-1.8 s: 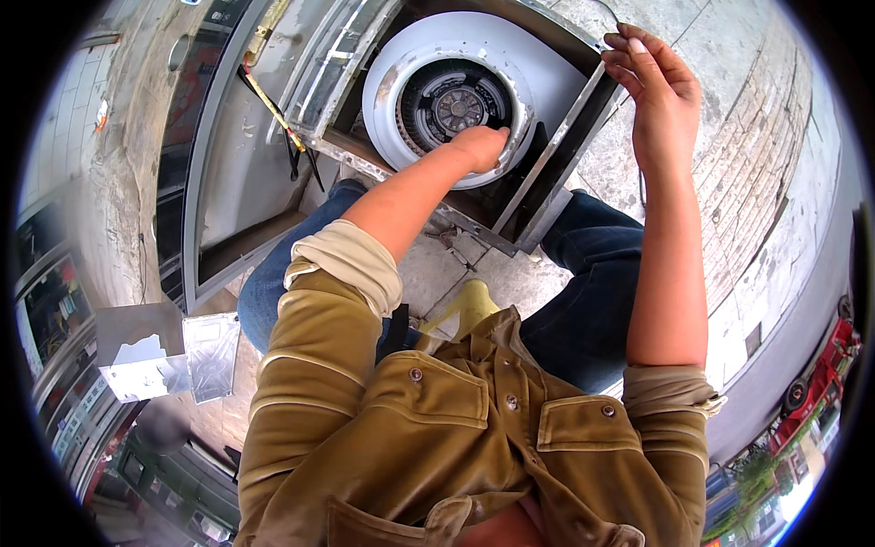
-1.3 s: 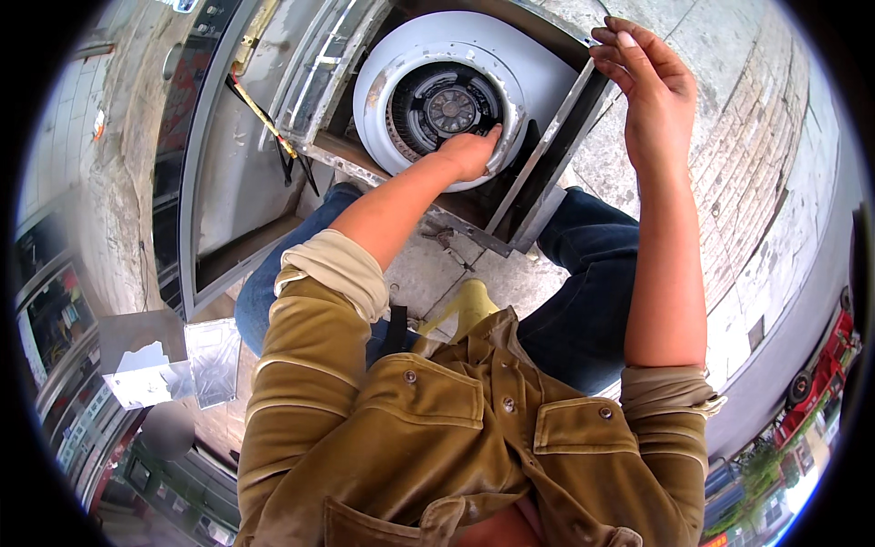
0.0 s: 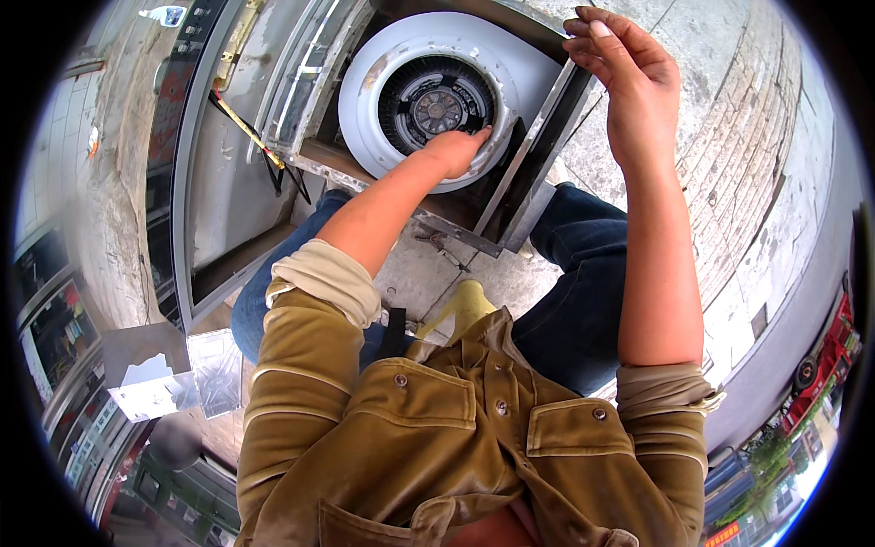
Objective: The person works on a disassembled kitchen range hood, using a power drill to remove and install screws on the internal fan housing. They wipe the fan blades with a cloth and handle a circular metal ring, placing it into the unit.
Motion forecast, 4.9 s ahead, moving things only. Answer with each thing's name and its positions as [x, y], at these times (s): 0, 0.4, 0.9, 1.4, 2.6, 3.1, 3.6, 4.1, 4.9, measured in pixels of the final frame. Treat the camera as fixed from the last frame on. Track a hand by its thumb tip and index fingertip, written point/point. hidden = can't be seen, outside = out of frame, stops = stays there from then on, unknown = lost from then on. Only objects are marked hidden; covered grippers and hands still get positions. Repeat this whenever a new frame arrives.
teal and black cordless drill: hidden hidden hidden hidden [233, 245] [233, 245] [233, 245] [230, 206] [287, 294]
left hand: [465, 164]/[490, 126] [464, 165]/[489, 127] [468, 166]/[491, 129] [466, 167]/[490, 129] [258, 371]/[245, 361] [357, 362]/[351, 353] [257, 309]/[249, 302] [236, 208]/[227, 210] [263, 301]/[277, 292]
right hand: [600, 23]/[585, 16] [596, 25]/[579, 13] [595, 27]/[578, 15] [591, 26]/[576, 14] [456, 44]/[453, 27] [461, 134]/[458, 107] [440, 169]/[433, 143] [356, 253]/[354, 247] [313, 297]/[279, 277]

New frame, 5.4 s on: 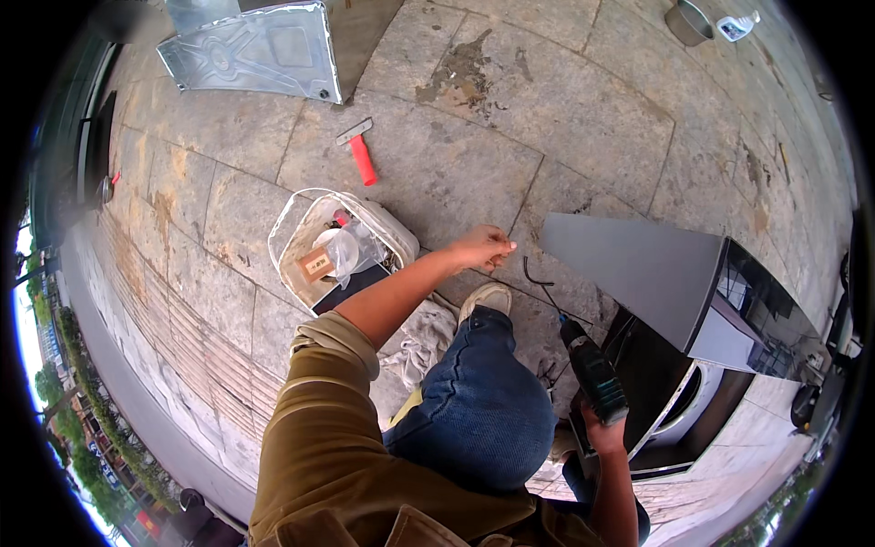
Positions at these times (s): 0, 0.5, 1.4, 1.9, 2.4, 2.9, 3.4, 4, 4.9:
left hand: [518, 245]/[510, 252] [462, 123]/[461, 118] [477, 115]/[467, 112] [470, 114]/[469, 113] [480, 113]/[469, 109] [452, 97]/[462, 98] [485, 112]/[482, 112] [501, 126]/[490, 125] [475, 100]/[467, 100]

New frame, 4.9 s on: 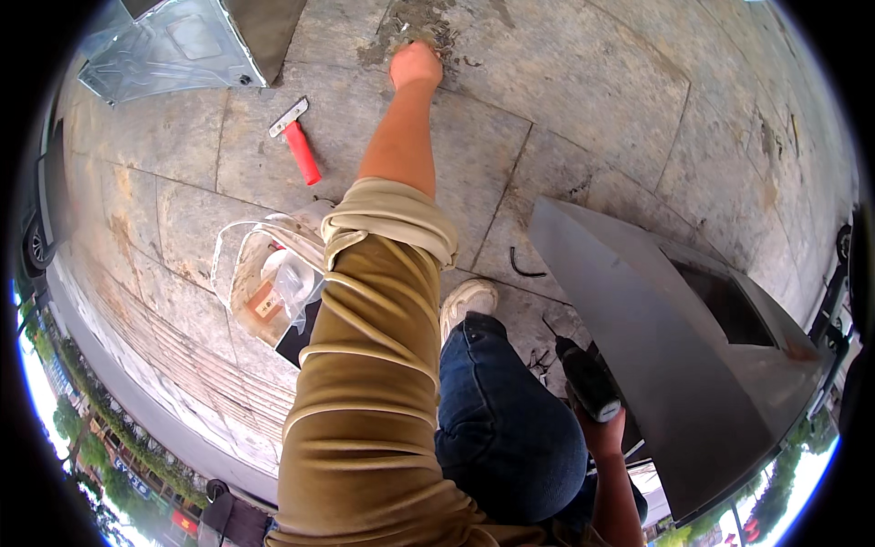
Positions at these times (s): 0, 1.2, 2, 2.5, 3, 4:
teal and black cordless drill: [588, 380] [590, 379] [577, 470] outside outside [620, 535]
handful of small screws: hidden hidden hidden outside [669, 526] [695, 466]
left hand: [437, 55]/[427, 55] [438, 73]/[428, 69] [351, 245]/[365, 228] outside [684, 526]/[677, 527] [714, 464]/[699, 464]
right hand: [577, 408]/[590, 388] [577, 408]/[591, 386] [562, 487]/[592, 463] outside outside [603, 541]/[610, 534]

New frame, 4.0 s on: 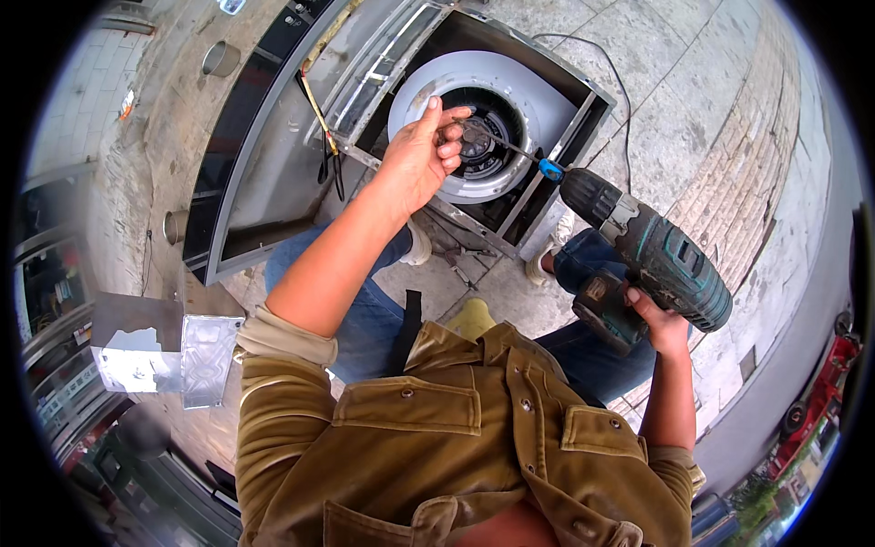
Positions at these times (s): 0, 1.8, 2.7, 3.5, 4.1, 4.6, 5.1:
teal and black cordless drill: [654, 257] [558, 201] [554, 201] [659, 257] [666, 263] [665, 261] [670, 202]
circular metal fan ring: [477, 138] [473, 136] [474, 137] [457, 139] stops
handful of small screws: [446, 130] hidden hidden [457, 156] [452, 148] [455, 149] [461, 143]
left hand: [433, 101]/[463, 115] [478, 182]/[480, 182] [478, 182]/[480, 182] [454, 131]/[479, 132] [444, 138]/[457, 135] [453, 142]/[465, 142] [467, 147]/[467, 148]
right hand: [629, 295]/[638, 274] [577, 230]/[577, 214] [576, 226]/[574, 210] [637, 303]/[645, 279] [639, 311]/[648, 284] [634, 312]/[643, 286] [655, 246]/[658, 229]

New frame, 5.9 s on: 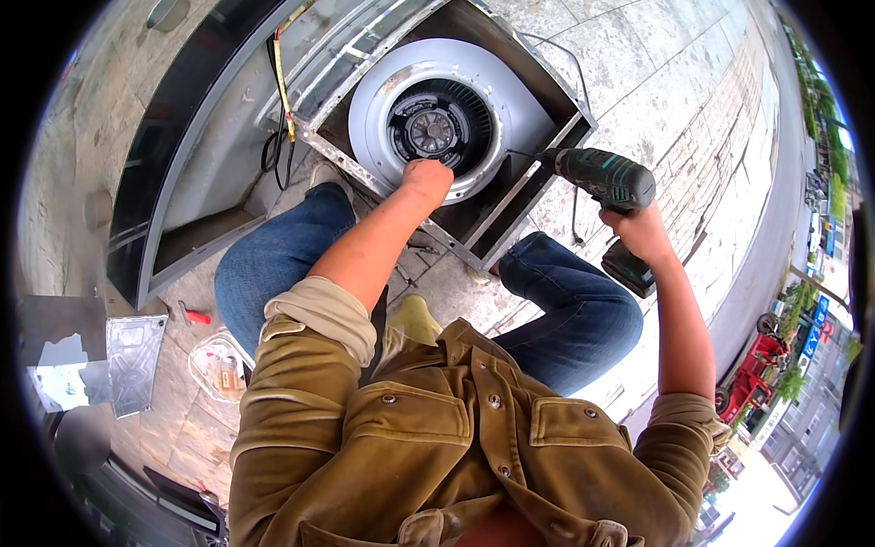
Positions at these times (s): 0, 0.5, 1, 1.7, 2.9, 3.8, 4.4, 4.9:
teal and black cordless drill: [606, 179] [603, 176] [590, 146] [597, 162] [622, 260] [622, 256] [525, 200] [476, 175]
left hand: [432, 187]/[434, 187] [432, 186]/[434, 185] [433, 187]/[435, 186] [452, 170]/[451, 169] [417, 116]/[419, 120] [413, 104]/[413, 117] [287, 48]/[336, 50] [285, 58]/[329, 57]
right hand: [606, 216]/[607, 196] [604, 212]/[604, 190] [601, 178]/[597, 157] [603, 195]/[601, 172] [593, 298]/[596, 282] [591, 296]/[594, 278] [537, 240]/[532, 219] [494, 210]/[491, 193]

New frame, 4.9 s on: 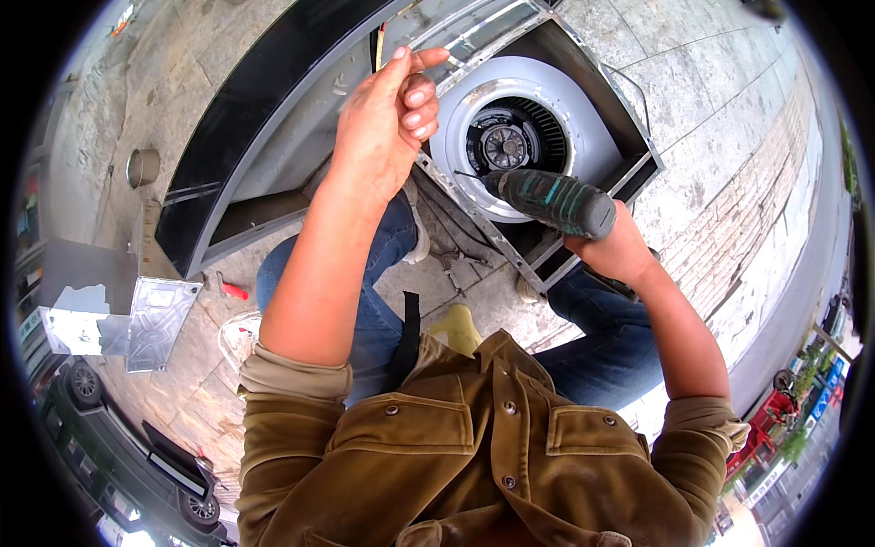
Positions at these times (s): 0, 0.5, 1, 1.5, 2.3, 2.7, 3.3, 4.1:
teal and black cordless drill: [558, 202] [570, 205] [582, 209] [675, 272] [684, 277] [688, 275] [574, 220] [551, 200]

